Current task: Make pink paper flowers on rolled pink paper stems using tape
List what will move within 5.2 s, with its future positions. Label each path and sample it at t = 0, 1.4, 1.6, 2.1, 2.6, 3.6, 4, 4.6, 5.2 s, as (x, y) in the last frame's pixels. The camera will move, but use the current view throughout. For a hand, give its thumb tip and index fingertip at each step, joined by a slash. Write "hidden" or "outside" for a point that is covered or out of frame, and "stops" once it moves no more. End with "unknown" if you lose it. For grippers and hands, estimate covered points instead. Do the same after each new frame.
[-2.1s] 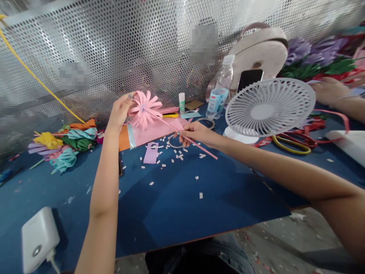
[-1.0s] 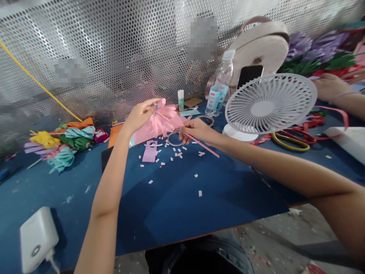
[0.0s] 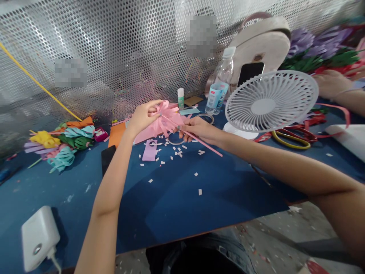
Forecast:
pink paper flower head: (164, 116) (154, 115) (142, 113) (138, 122) (136, 119) stops
rolled pink paper stem: (190, 135) (189, 137) (184, 136) (176, 128) (175, 123) (177, 119) (162, 109) (162, 148) (160, 148)
left hand: (160, 114)/(164, 102) (150, 115)/(155, 116) (138, 112)/(141, 112) (149, 118)/(150, 115) (174, 119)/(172, 117) (180, 115)/(178, 119) (168, 112)/(168, 113) (163, 140)/(163, 140) (160, 139)/(160, 141)
right hand: (175, 128)/(175, 133) (174, 131)/(174, 136) (173, 133)/(173, 138) (174, 130)/(173, 135) (178, 126)/(173, 131) (178, 122)/(175, 130) (176, 132)/(174, 134) (176, 143)/(176, 143) (175, 149)/(163, 143)

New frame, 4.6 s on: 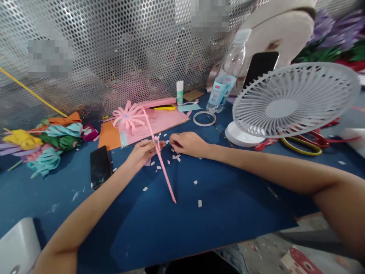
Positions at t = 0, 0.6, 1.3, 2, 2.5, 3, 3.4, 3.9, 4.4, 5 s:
thin white tape roll: (173, 142) (170, 142) (166, 145) (172, 135) (173, 132) (174, 131) (175, 129) (176, 131) (180, 128) (178, 131)
left hand: (159, 143)/(158, 142) (155, 143)/(155, 144) (149, 142)/(151, 142) (149, 142)/(149, 146) (149, 142)/(150, 145) stops
right hand: (173, 145)/(174, 145) (172, 153)/(159, 146) (172, 149)/(169, 154) (175, 145)/(162, 141) (174, 138)/(167, 140) (175, 140)/(167, 138) (175, 137)/(166, 131) (176, 130)/(167, 130) (176, 129)/(170, 134) (176, 143)/(167, 135)

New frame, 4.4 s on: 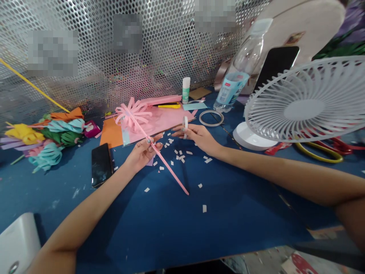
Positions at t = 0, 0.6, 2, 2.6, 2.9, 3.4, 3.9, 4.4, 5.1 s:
thin white tape roll: (185, 127) (183, 130) (178, 133) (181, 129) (184, 127) (183, 127) (182, 127) (182, 128) (179, 132)
right hand: (181, 128)/(174, 133) (180, 143)/(171, 135) (185, 141)/(177, 145) (184, 139)/(171, 128) (185, 139)/(175, 117) (181, 137)/(175, 116) (180, 141)/(174, 117) (181, 143)/(174, 116) (179, 141)/(170, 122)

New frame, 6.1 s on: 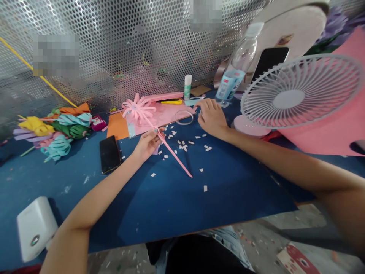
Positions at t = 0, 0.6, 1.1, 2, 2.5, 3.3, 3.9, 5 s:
thin white tape roll: (184, 117) (184, 117) (196, 119) (185, 123) (181, 125) (174, 133) (176, 138) (175, 135)
left hand: (158, 130)/(158, 131) (158, 130)/(158, 132) (158, 130)/(158, 131) (161, 129)/(161, 131) (169, 137)/(169, 138) (163, 136)/(161, 137) (166, 134)/(161, 140) (162, 131)/(159, 135)
right hand: (200, 116)/(195, 109) (197, 113)/(193, 110) (193, 121)/(195, 122) (185, 126)/(183, 130) (184, 134)/(179, 136) (184, 136)/(180, 137) (185, 147)/(181, 146) (185, 142)/(181, 145)

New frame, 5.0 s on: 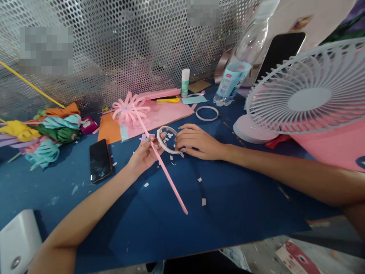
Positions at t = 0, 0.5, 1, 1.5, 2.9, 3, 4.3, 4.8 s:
rolled pink paper stem: (158, 156) (161, 155) (162, 156) (158, 153) (167, 151) (168, 153) (167, 159) (167, 158)
thin white tape roll: (170, 140) (172, 140) (174, 140) (172, 140) (180, 131) (178, 131) (177, 139) (176, 141)
left hand: (155, 136)/(152, 141) (160, 145)/(157, 147) (162, 147)/(160, 149) (157, 139)/(154, 142) (168, 143)/(168, 144) (167, 143)/(167, 143) (166, 147)/(166, 148) (167, 146)/(165, 148)
right hand: (180, 149)/(176, 151) (180, 154)/(174, 152) (180, 154)/(176, 152) (182, 150)/(177, 152) (182, 138)/(179, 142) (184, 138)/(179, 142) (185, 148)/(189, 153) (186, 149)/(190, 154)

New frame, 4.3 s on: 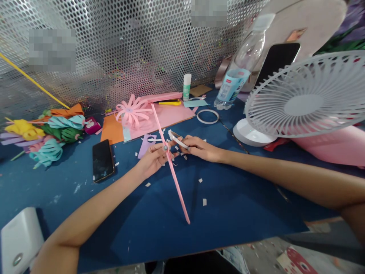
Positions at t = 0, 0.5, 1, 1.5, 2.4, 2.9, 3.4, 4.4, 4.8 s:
thin white tape roll: (179, 141) (178, 142) (174, 139) (175, 139) (180, 133) (180, 133) (181, 134) (178, 137) (175, 140)
left hand: (168, 148)/(168, 149) (169, 147)/(167, 149) (163, 142)/(161, 145) (164, 143)/(161, 144) (164, 143)/(162, 145) (164, 144)/(163, 145) (167, 146)/(168, 148) stops
right hand: (186, 150)/(190, 155) (188, 150)/(192, 156) (183, 151)/(178, 156) (183, 152)/(182, 158) (185, 139)/(179, 134) (181, 146)/(174, 145) (182, 141)/(184, 149) (184, 143)/(177, 145) (183, 142)/(172, 139)

